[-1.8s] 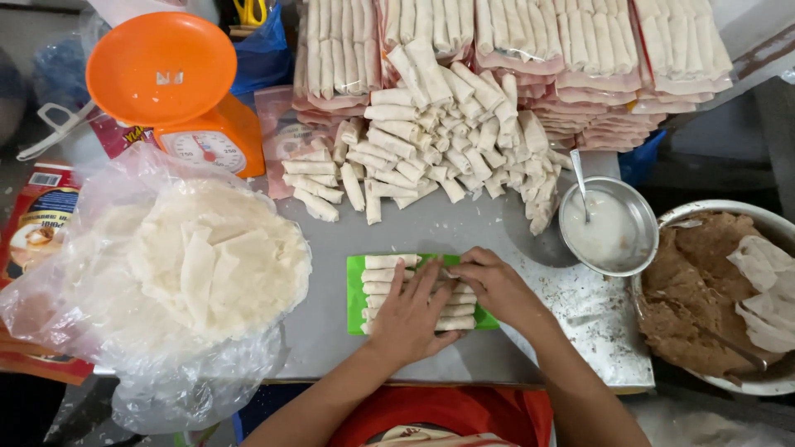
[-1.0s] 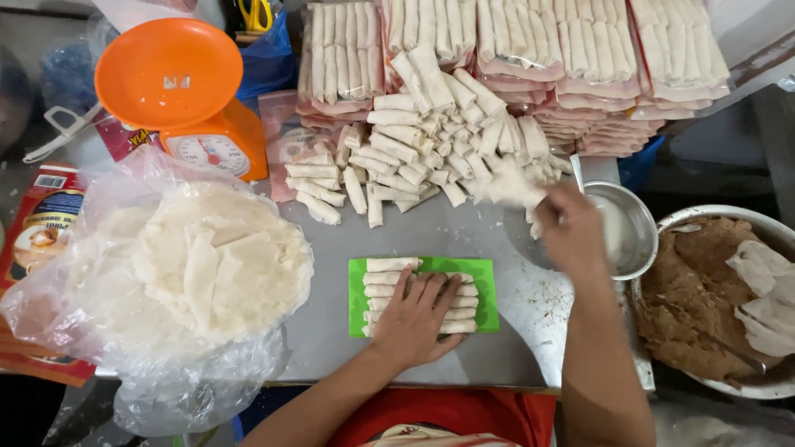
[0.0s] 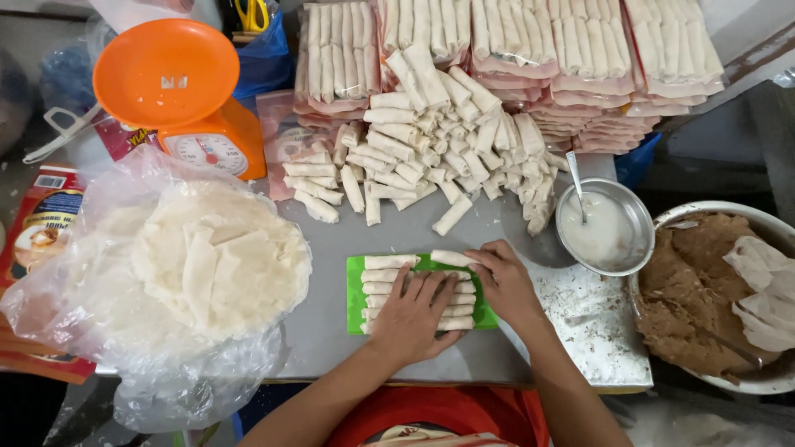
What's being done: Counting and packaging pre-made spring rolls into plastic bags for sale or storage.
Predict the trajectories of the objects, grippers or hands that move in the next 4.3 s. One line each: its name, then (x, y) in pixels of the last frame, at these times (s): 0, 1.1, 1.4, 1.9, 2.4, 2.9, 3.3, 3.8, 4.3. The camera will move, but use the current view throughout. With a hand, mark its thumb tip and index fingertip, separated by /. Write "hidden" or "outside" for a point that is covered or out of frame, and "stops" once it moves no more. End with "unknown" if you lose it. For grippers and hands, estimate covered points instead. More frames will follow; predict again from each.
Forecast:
green plastic sheet: (422, 293) (422, 293) (422, 293) (422, 293) (422, 293) (422, 293) (422, 293) (432, 309) (436, 303)
printed plastic packaging bag: (289, 137) (289, 137) (289, 137) (297, 143) (334, 222) (395, 354) (258, 247) (298, 279) (274, 270)
spring roll: (453, 258) (433, 266) (433, 266) (433, 266) (433, 266) (433, 266) hidden hidden hidden
spring roll: (316, 206) (321, 210) (355, 246) (365, 248) stops
batch of spring rolls: (417, 296) (417, 296) (417, 296) (417, 296) (417, 296) (417, 296) (417, 296) (419, 313) (396, 310)
left hand: (463, 330)/(456, 278) (317, 159)/(307, 143) (353, 184)/(337, 171) (285, 196)/(290, 192) (405, 303)/(408, 296) (405, 322)/(384, 332) (267, 287)/(258, 285) (343, 302)/(355, 263) (394, 304)/(380, 258)
right hand: (477, 262)/(464, 252) (467, 273)/(467, 241) (458, 282)/(458, 249) (426, 310)/(432, 268) (427, 309)/(423, 284) (440, 311)/(446, 323) (426, 355)/(417, 256) (436, 362)/(443, 267) (401, 362)/(408, 271)

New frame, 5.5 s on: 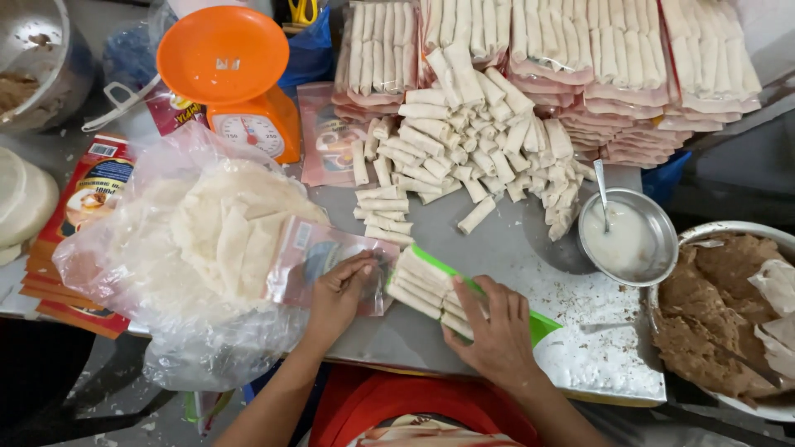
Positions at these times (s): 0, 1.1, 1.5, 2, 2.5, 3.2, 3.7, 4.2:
green plastic sheet: (478, 302) (445, 320) (473, 325) (615, 221) (430, 303) stops
printed plastic packaging bag: (333, 267) (366, 285) (461, 336) (473, 335) (311, 111) (217, 51) stops
batch of spring rolls: (441, 296) (363, 287) (458, 339) (480, 337) (315, 113) (220, 51) stops
left hand: (369, 270)/(376, 260) (418, 294)/(420, 282) (437, 346)/(444, 291) (468, 357)/(478, 326) (251, 74)/(247, 81) (119, 33)/(139, 51) (33, 82)/(80, 82) (111, 54)/(148, 74)
right hand: (445, 325)/(460, 280) (458, 338)/(467, 268) (528, 325)/(499, 302) (671, 287)/(669, 241) (491, 335)/(508, 307) (496, 342)/(513, 312) (499, 348)/(517, 312) (496, 346)/(505, 311)

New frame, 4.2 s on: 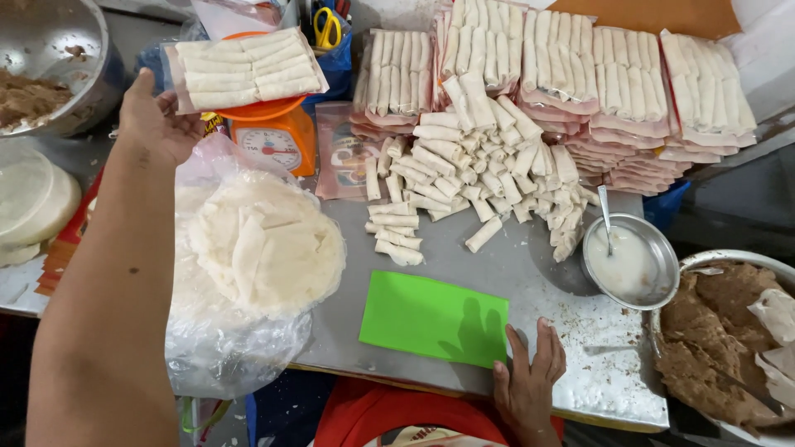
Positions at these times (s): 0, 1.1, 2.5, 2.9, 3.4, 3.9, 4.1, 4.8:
printed plastic packaging bag: (246, 71) (388, 28) (396, 68) stops
spring roll: (483, 233) (483, 233) (465, 255) (409, 337) stops
spring roll: (399, 252) (399, 252) (399, 252) (399, 252) (421, 283) (413, 323) stops
spring roll: (399, 238) (399, 238) (399, 238) (399, 238) (399, 238) (398, 258) (415, 264) (442, 300)
batch of spring rolls: (247, 70) (388, 25) (396, 65) stops
left hand: (146, 71)/(179, 90) (368, 25)/(372, 32) (395, 353)/(402, 334) (410, 361)/(410, 321) (416, 359)/(413, 335) (416, 360)/(411, 311) (416, 360)/(411, 310) (421, 359)/(416, 320)
right hand: (501, 364)/(510, 330) (497, 360)/(508, 330) (473, 269)/(474, 260) (415, 285)/(411, 267) (437, 299)/(430, 287) (432, 262)/(401, 256) (440, 279)/(423, 265) (460, 317)/(456, 300)

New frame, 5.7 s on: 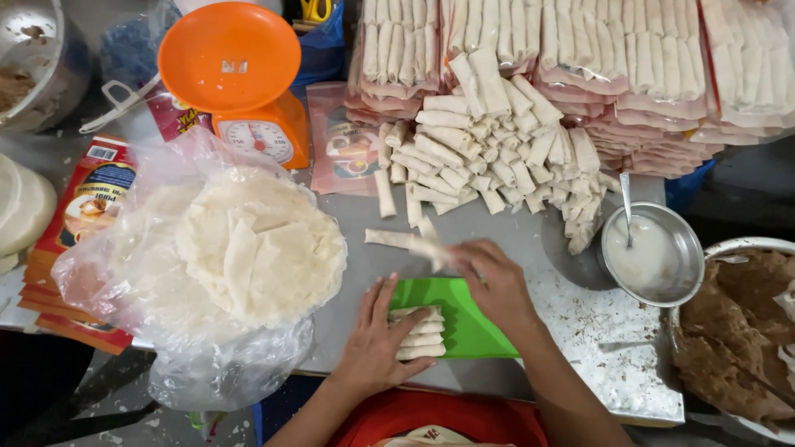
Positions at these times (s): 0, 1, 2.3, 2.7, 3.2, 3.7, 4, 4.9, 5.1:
left hand: (436, 361)/(430, 309) (428, 360)/(396, 285) (450, 338)/(461, 327) (455, 340)/(463, 324) (458, 341)/(462, 323) (420, 303)/(424, 284) (371, 223)/(379, 217) (484, 346)/(458, 284) (484, 358)/(459, 284)
right hand: (453, 263)/(443, 249) (449, 304)/(444, 271) (493, 288)/(474, 270) (468, 115)/(485, 95) (472, 304)/(459, 287) (397, 222)/(400, 212) (398, 221)/(401, 212) (514, 189)/(534, 174) (544, 163)/(556, 154)

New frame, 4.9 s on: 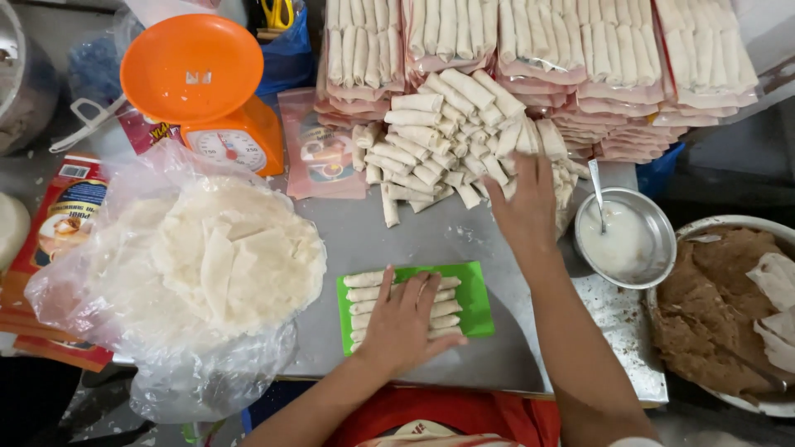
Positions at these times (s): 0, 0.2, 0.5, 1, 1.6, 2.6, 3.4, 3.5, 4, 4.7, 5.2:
green plastic sheet: (415, 308) (415, 308) (415, 308) (415, 308) (415, 308) (415, 308) (486, 309) (481, 309) (459, 316) (492, 307) (531, 328)
printed plastic packaging bag: (320, 147) (320, 147) (320, 147) (320, 147) (320, 141) (263, 226) (331, 270) (342, 272) (386, 259) (412, 275) (466, 320)
batch of spring rolls: (402, 308) (402, 308) (402, 308) (399, 306) (397, 304) (397, 304) (453, 308) (447, 307) (435, 303) (412, 275) (469, 324)
spring roll: hidden (515, 144) (447, 265) (415, 274) (420, 272) hidden hidden hidden hidden hidden hidden
left hand: (464, 337)/(436, 278) (465, 349)/(436, 278) (464, 345)/(441, 284) (382, 310)/(349, 254) (309, 171)/(308, 178) (250, 255)/(251, 252) (367, 278)/(377, 266) (376, 273)/(385, 268) (415, 304)/(430, 296) (469, 324)/(467, 272) (469, 346)/(478, 302)
right hand: (483, 181)/(503, 165) (512, 154)/(522, 145) (476, 261)/(462, 250) (437, 295)/(437, 257) (464, 285)/(462, 252) (410, 354)/(394, 264) (463, 337)/(489, 294) (458, 337)/(477, 297) (426, 349)/(457, 283) (493, 322)/(481, 316) (621, 322)/(588, 303)

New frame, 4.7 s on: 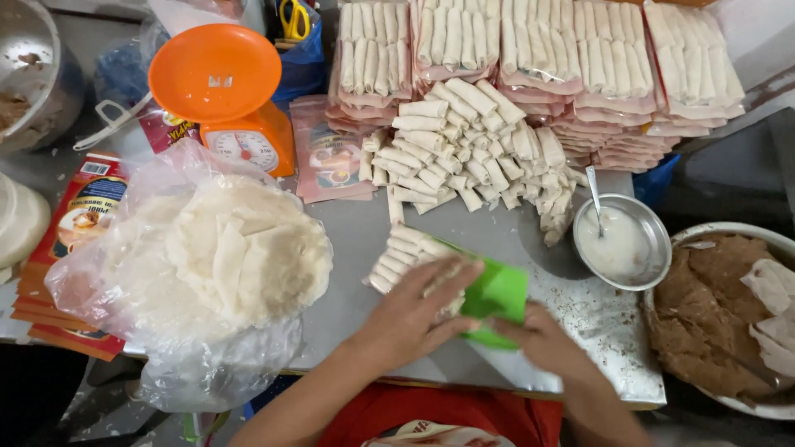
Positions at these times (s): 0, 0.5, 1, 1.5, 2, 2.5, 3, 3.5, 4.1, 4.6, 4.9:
green plastic sheet: (492, 302) (526, 306) (470, 296) (427, 312) stops
printed plastic packaging bag: (416, 271) (467, 316) (429, 310) (204, 41) (205, 72) (205, 72) (199, 47) outside (369, 31) (350, 31) outside
batch of spring rolls: (416, 271) (469, 320) (429, 312) (209, 41) (208, 71) (208, 71) (205, 47) outside (368, 27) outside outside
left hand: (469, 319)/(469, 267) (470, 339)/(479, 298) (427, 284)/(436, 273) (122, 19)/(118, 37) (86, 54)/(121, 87) (67, 86)/(105, 96) (114, 18)/(114, 28) outside (356, 68)/(354, 74) outside outside
right hand: (493, 321)/(482, 315) (613, 310)/(582, 293) (511, 320)/(529, 308) (474, 350)/(492, 322) (476, 350)/(488, 322) (478, 351)/(490, 322) (474, 351)/(487, 323) (470, 352)/(484, 323) (468, 351)/(484, 323) (414, 175)/(420, 160) (386, 82)/(380, 75)

